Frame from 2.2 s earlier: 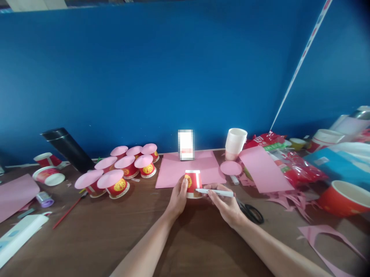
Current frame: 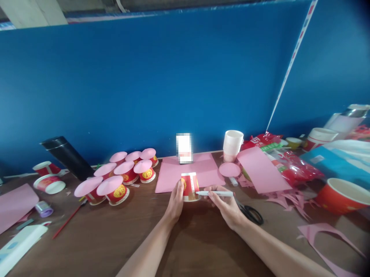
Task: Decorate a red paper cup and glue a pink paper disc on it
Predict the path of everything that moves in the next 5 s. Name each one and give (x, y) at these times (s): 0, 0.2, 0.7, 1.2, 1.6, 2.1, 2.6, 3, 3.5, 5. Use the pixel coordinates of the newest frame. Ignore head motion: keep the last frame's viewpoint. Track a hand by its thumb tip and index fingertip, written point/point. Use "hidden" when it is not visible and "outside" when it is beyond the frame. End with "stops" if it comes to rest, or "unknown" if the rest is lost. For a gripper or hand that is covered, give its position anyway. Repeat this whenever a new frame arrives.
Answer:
left hand: (180, 183)/(182, 180) (182, 182)/(185, 178) (180, 182)/(181, 178) (182, 182)/(187, 180) (182, 182)/(188, 182) (182, 182)/(188, 181) (182, 182)/(189, 185) (182, 182)/(189, 184) (182, 182)/(190, 186) (183, 181)/(190, 181)

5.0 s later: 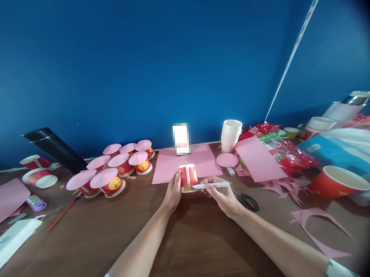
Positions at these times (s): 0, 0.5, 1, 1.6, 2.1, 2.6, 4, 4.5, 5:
white marker pen: (212, 185) (211, 184) (211, 184) (212, 185) (212, 185) (212, 185) (211, 191) (209, 198) (207, 200)
right hand: (206, 183)/(203, 185) (205, 183)/(202, 183) (205, 183)/(203, 184) (205, 184)/(203, 186) (206, 184)/(202, 184) (205, 184)/(203, 185) (205, 187)/(202, 180) (203, 193)/(199, 188) (201, 194)/(196, 189)

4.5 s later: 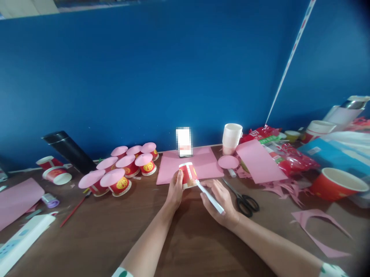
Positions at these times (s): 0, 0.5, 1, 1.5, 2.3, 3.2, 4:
white marker pen: (210, 197) (208, 198) (208, 195) (208, 195) (222, 182) (223, 179) (223, 178)
left hand: (181, 171)/(189, 173) (182, 172)/(188, 173) (183, 171)/(188, 172) (183, 171)/(188, 171) (179, 171)/(187, 170) (178, 171)/(187, 173) (172, 171)/(181, 172)
right hand: (205, 192)/(201, 187) (203, 193)/(198, 188) (204, 191)/(199, 187) (204, 191)/(199, 187) (212, 179)/(212, 174) (213, 175)/(213, 176) (213, 175)/(213, 177)

